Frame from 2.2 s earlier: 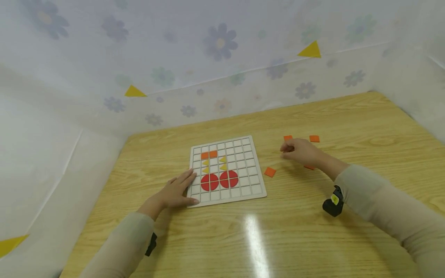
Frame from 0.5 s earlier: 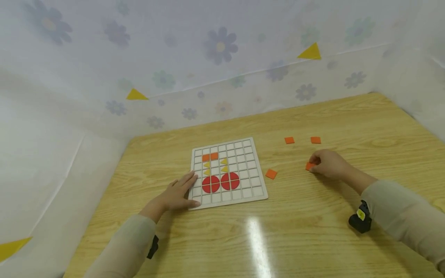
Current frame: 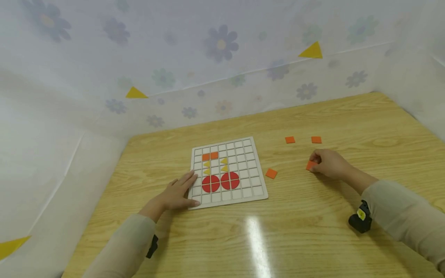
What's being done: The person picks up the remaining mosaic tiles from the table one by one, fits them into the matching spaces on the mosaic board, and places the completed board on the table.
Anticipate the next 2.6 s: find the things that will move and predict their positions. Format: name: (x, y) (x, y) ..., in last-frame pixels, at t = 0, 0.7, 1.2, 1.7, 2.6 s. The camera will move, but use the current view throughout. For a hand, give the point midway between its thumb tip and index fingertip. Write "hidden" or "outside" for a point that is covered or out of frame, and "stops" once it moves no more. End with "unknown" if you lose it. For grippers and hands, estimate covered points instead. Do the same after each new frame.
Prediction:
orange square tile: (311, 165) (311, 162) (305, 160) (291, 157) hidden
right hand: (312, 166) (312, 162) (306, 159) (293, 156) unknown

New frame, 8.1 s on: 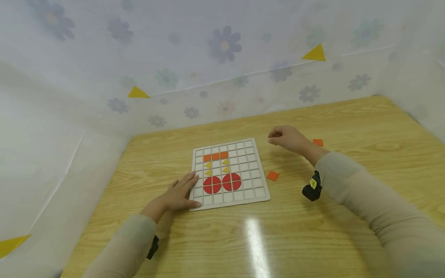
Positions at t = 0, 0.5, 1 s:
right hand: (270, 139) (289, 139) (309, 135)

